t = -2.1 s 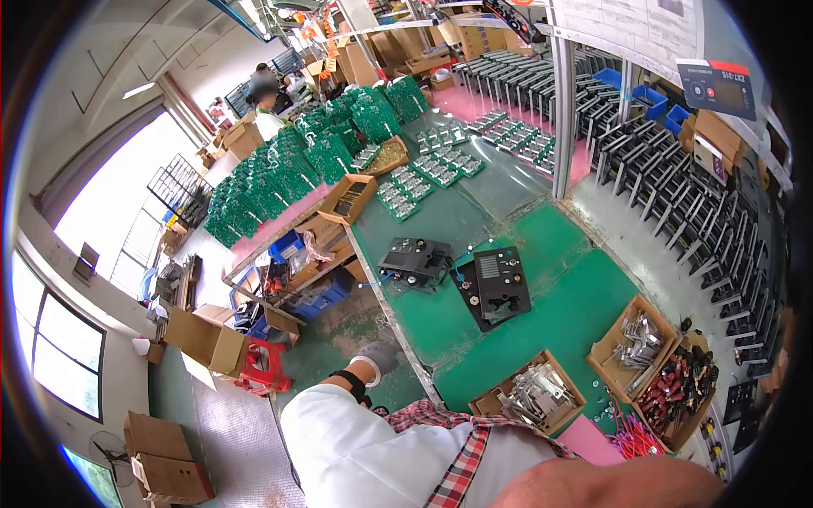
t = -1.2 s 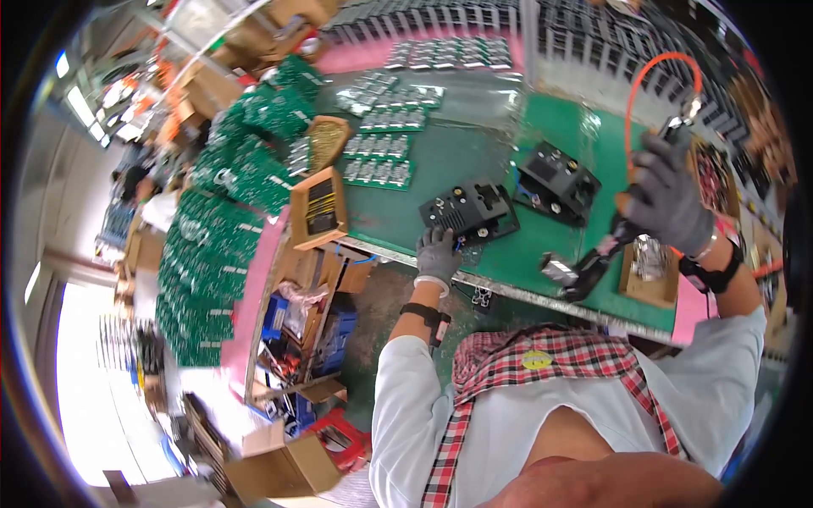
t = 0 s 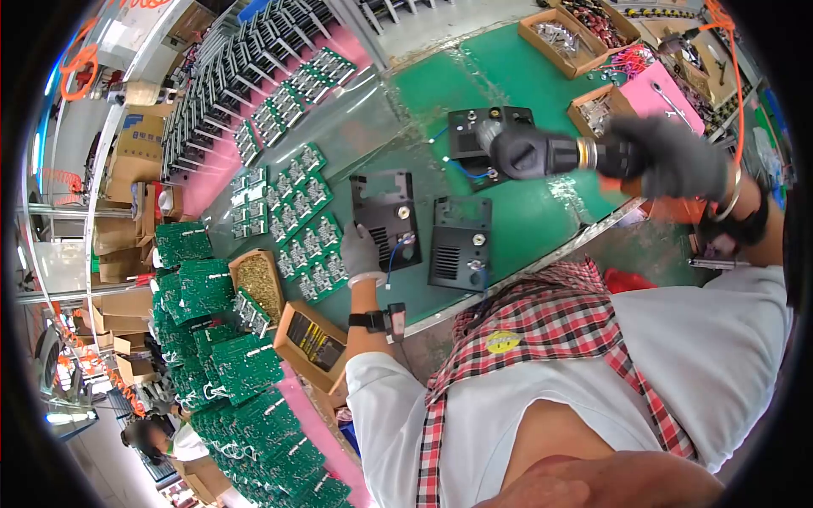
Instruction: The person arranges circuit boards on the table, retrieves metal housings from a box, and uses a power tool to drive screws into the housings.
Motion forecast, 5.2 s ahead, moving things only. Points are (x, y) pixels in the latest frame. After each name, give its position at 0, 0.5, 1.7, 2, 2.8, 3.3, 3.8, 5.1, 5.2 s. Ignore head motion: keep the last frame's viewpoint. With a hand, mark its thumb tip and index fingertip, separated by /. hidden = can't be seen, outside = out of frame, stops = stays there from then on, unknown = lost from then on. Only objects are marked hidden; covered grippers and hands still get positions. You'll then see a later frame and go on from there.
pneumatic ratchet wrench with orange hose: (578, 154) (487, 229) (444, 211) (446, 208) (519, 246) (517, 245) (515, 243) (527, 230) (536, 232)
black housing panel with blue wire: (385, 218) (404, 220) (384, 219) (391, 216) (345, 162) stops
black housing panel with blue wire: (460, 243) (460, 243) (460, 243) (460, 243) (465, 236) (467, 237) (463, 235) (355, 151) (350, 142)
left hand: (365, 225)/(359, 227) (393, 232)/(389, 229) (387, 232)/(391, 239) (386, 228)/(388, 233) (439, 242)/(431, 243) (442, 243)/(442, 245) (438, 240)/(435, 239) (351, 182)/(344, 183) (373, 161)/(366, 157)
right hand: (626, 177)/(608, 152) (507, 268)/(504, 236) (469, 238)/(467, 216) (476, 231)/(471, 210) (535, 274)/(540, 253) (532, 272)/(538, 252) (534, 268)/(534, 247) (543, 266)/(544, 241) (549, 267)/(552, 244)

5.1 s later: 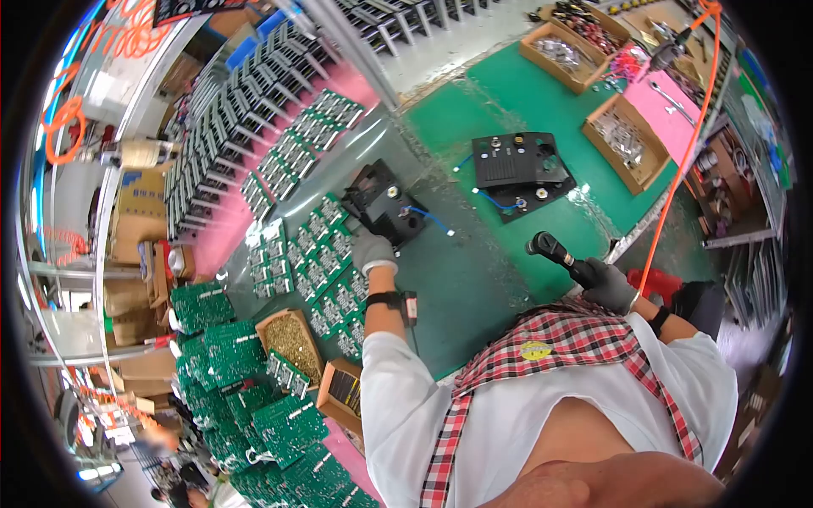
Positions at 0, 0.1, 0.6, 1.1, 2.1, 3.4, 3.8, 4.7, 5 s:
pneumatic ratchet wrench with orange hose: (568, 260) (576, 260) (614, 268) (589, 257) (518, 275) (555, 269) (560, 259) (579, 218) (577, 211)
black housing panel with blue wire: (516, 160) (516, 160) (520, 157) (464, 232) (471, 280) (378, 202) (383, 199) (393, 206) (393, 206)
left hand: (381, 232)/(372, 234) (403, 210)/(394, 206) (505, 166)/(501, 148) (444, 253)/(434, 251) (452, 298)/(446, 299) (367, 226)/(365, 224) (363, 224)/(359, 229) (497, 190)/(488, 184) (509, 222)/(499, 220)
right hand: (588, 293)/(585, 269) (593, 293)/(592, 269) (621, 307)/(626, 276) (604, 289)/(603, 258) (546, 294)/(539, 275) (574, 300)/(571, 275) (577, 295)/(577, 264) (595, 256)/(598, 236) (590, 246)/(595, 229)

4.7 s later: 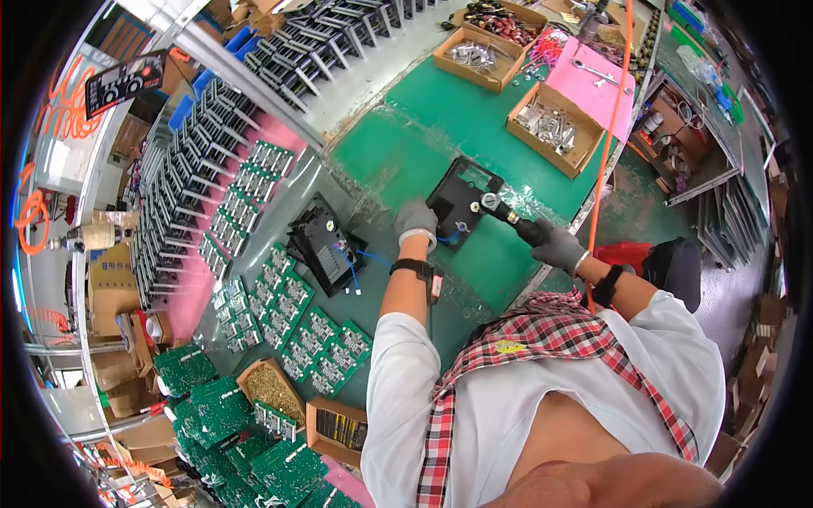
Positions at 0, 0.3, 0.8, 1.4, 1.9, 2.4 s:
pneumatic ratchet wrench with orange hose: (513, 218) (511, 211) (504, 212) (509, 217) (521, 200) (511, 232)
black housing panel with blue wire: (460, 202) (467, 217) (466, 216) (465, 211) (314, 215) (318, 248)
left hand: (428, 209)/(419, 205) (447, 237)/(438, 237) (452, 239)/(439, 235) (447, 239)/(436, 233) (312, 251)/(307, 246) (306, 275)/(298, 278)
right hand: (537, 252)/(537, 231) (531, 243)/(534, 225) (527, 242)/(525, 220) (525, 245)/(521, 222) (529, 244)/(520, 219) (529, 265)/(523, 244)

